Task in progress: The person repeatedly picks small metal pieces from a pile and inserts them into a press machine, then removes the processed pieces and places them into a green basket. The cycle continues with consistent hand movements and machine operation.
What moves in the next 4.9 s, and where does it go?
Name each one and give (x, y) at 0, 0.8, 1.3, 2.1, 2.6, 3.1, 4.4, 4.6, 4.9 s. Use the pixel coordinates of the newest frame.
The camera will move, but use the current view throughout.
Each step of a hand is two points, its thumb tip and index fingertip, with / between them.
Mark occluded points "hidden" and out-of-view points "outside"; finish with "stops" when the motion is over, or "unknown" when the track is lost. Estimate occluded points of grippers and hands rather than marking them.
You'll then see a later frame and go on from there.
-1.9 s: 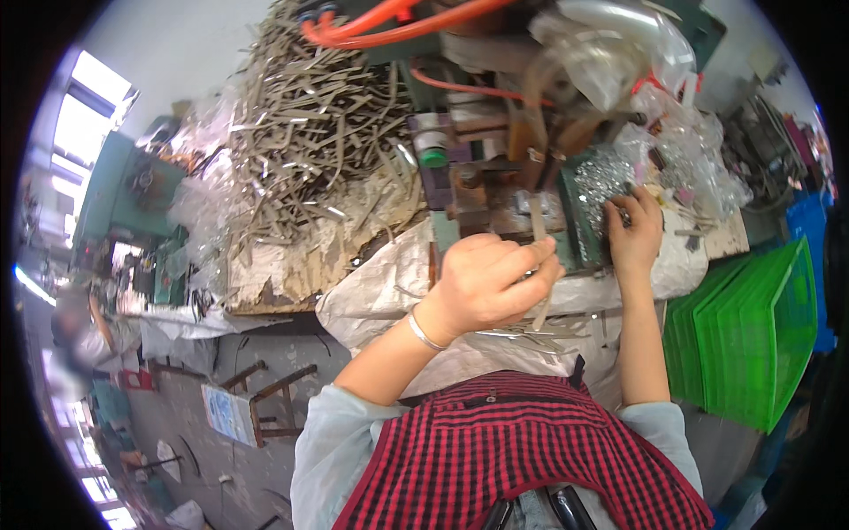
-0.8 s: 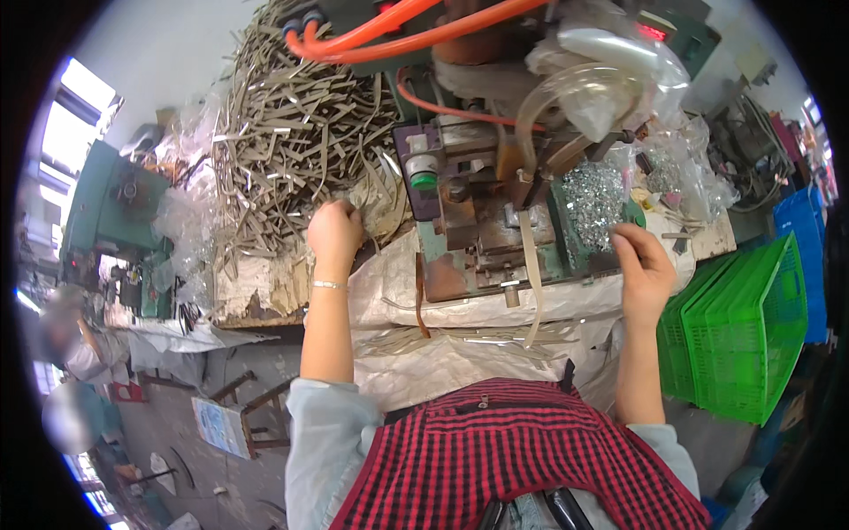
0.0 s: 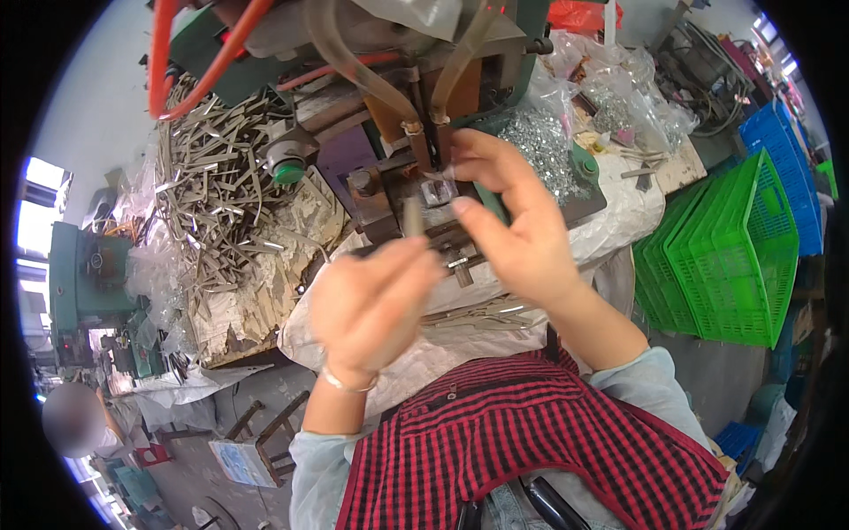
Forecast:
flat metal strip: (413, 238) (461, 254) (461, 254) (461, 254) hidden hidden hidden hidden hidden
flat metal strip: hidden hidden hidden (252, 256) (254, 209) (466, 257) stops
left hand: (410, 262)/(411, 254) (358, 234)/(331, 221) (307, 217)/(307, 201) (251, 246)/(264, 236) (278, 181)/(281, 171) (471, 248)/(468, 241) (254, 236)/(240, 248) (253, 244)/(244, 253) (259, 252)/(253, 252)
right hand: (463, 197)/(464, 140) (556, 159)/(559, 152) (550, 161)/(551, 153) (500, 151)/(500, 136) (432, 178)/(437, 139) (529, 174)/(529, 154) (529, 162)/(527, 155) (514, 173)/(510, 161) (457, 172)/(462, 147)

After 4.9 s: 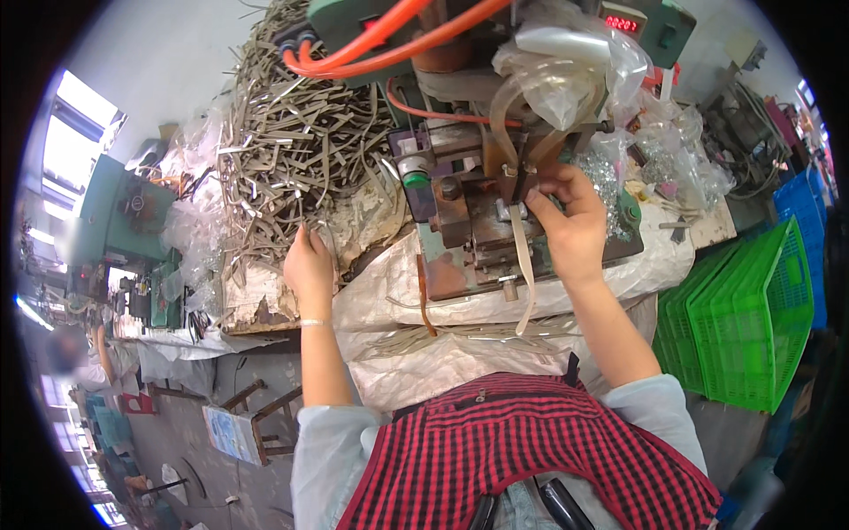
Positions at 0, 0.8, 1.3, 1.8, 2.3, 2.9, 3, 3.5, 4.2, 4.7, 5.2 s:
flat metal strip: hidden hidden hidden hidden hidden hidden (458, 248) (521, 266) stops
left hand: (313, 228)/(306, 227) (527, 252)/(531, 249) (489, 268)/(499, 258) (427, 196)/(391, 182) (316, 217)/(315, 212) (383, 229)/(384, 227) (456, 269)/(454, 266) (531, 274)/(530, 269) (332, 227)/(321, 236) (345, 220)/(338, 220) (349, 207)/(354, 200)
right hand: (528, 192)/(535, 170) (588, 207)/(595, 198) (616, 192)/(615, 187) (594, 196)/(596, 188) (560, 208)/(559, 196) (515, 199)/(527, 162) (528, 219)/(536, 173) (597, 200)/(601, 197) (592, 184)/(593, 174) (597, 222)/(595, 208) (521, 191)/(532, 160)

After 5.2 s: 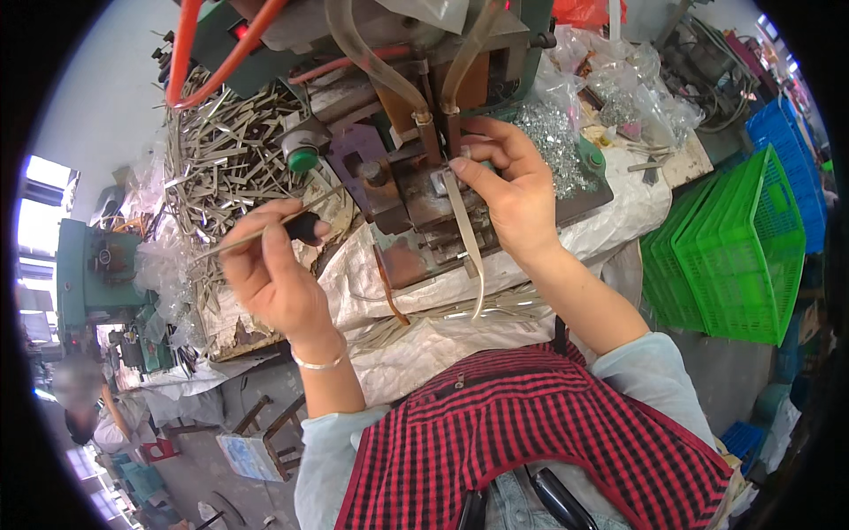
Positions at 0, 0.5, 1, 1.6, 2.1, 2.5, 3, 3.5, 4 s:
flat metal strip: (268, 228) (465, 240) (471, 240) (471, 240) (471, 240) (471, 240) hidden hidden hidden
flat metal strip: hidden hidden hidden hidden (282, 217) (270, 192) (472, 240) stops
left hand: (274, 222)/(278, 213) (471, 251)/(473, 244) (434, 269)/(436, 262) (282, 232)/(284, 218) (271, 213)/(270, 207) (268, 188)/(272, 173) (477, 243)/(477, 237) (444, 283)/(446, 264) (283, 243)/(283, 238)
right hand: (457, 163)/(465, 127) (523, 164)/(524, 144) (532, 160)/(538, 155) (557, 157)/(556, 148) (471, 161)/(471, 144) (451, 167)/(457, 125) (545, 158)/(550, 150) (528, 141)/(531, 134) (546, 127)/(545, 117)

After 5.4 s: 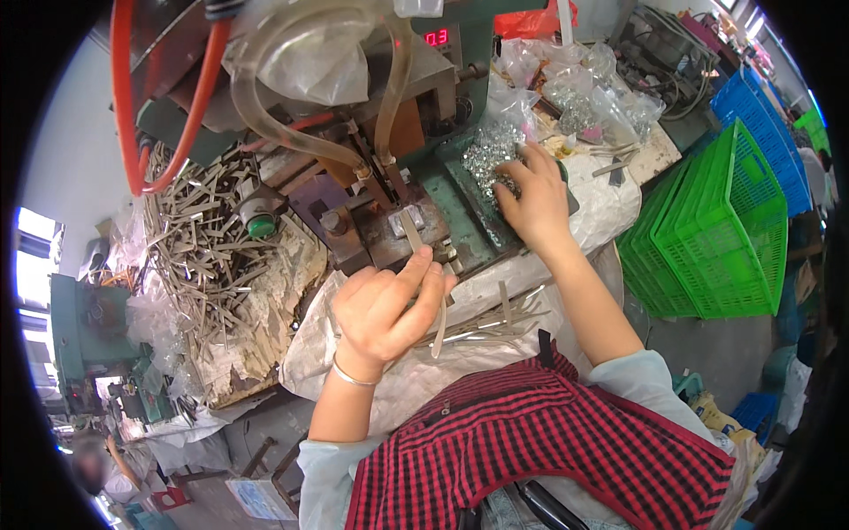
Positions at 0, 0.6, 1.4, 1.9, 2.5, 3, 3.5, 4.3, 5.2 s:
flat metal strip: hidden hidden hidden (279, 282) (433, 276) (452, 275) (452, 275) hidden hidden
flat metal strip: hidden hidden hidden hidden hidden hidden (240, 277) (330, 333) (435, 277)
left hand: (443, 275)/(440, 270) (322, 308)/(320, 302) (270, 258)/(267, 272) (281, 279)/(270, 277) (442, 270)/(438, 274) (265, 279)/(258, 273) (247, 279)/(248, 274) (350, 309)/(336, 300) (282, 221)/(255, 207)
right hand: (499, 184)/(500, 170) (511, 170)/(513, 166) (476, 191)/(474, 172) (405, 204)/(412, 158) (498, 186)/(496, 175) (546, 160)/(542, 155) (535, 204)/(529, 197) (413, 220)/(418, 165) (511, 171)/(512, 159)

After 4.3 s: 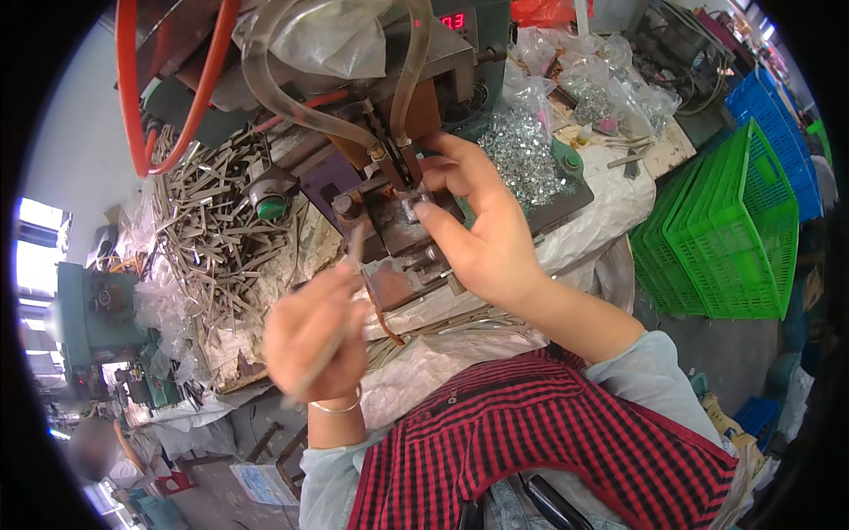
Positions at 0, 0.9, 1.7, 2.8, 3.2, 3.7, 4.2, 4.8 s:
flat metal strip: (338, 318) (449, 262) (449, 262) hidden hidden hidden hidden hidden
left hand: (360, 293)/(346, 283) (292, 203)/(264, 188) (283, 236)/(277, 232) (461, 262)/(456, 256) (464, 261)/(459, 253) (354, 234)/(344, 229) (305, 218)/(303, 215) (253, 262)/(265, 254)
right hand: (427, 203)/(434, 147) (528, 158)/(528, 146) (450, 174)/(438, 153) (521, 165)/(523, 153) (511, 165)/(510, 155) (559, 150)/(557, 139) (493, 165)/(489, 154) (415, 195)/(418, 153)

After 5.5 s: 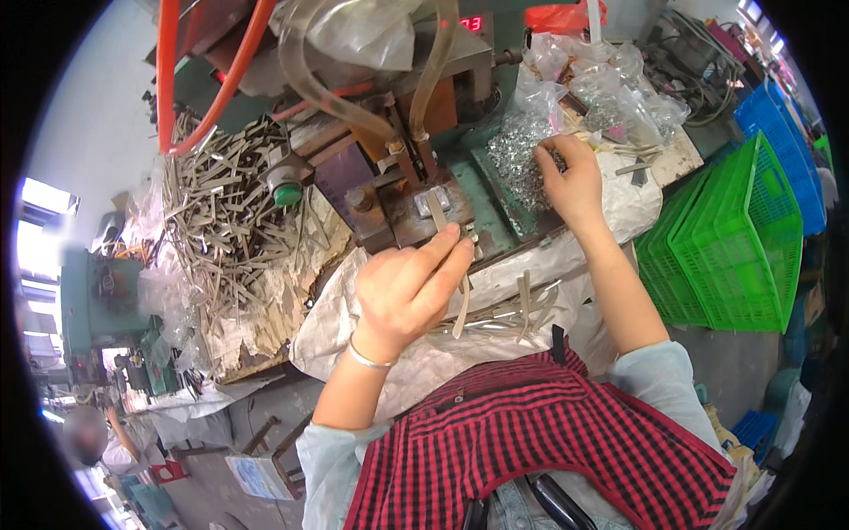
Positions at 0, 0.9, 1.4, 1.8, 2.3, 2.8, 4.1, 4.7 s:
flat metal strip: hidden hidden (278, 234) (276, 261) (460, 278) (460, 258) (469, 255) hidden
left hand: (447, 257)/(465, 244) (345, 216)/(339, 216) (291, 236)/(283, 236) (275, 249)/(286, 234) (447, 245)/(474, 271) (451, 230)/(475, 253) (294, 232)/(294, 226) (442, 277)/(440, 270)
right hand: (539, 156)/(544, 154) (546, 159)/(544, 153) (556, 182)/(554, 172) (442, 186)/(450, 148) (535, 181)/(538, 166) (513, 177)/(510, 165) (456, 181)/(458, 160) (489, 197)/(483, 166)

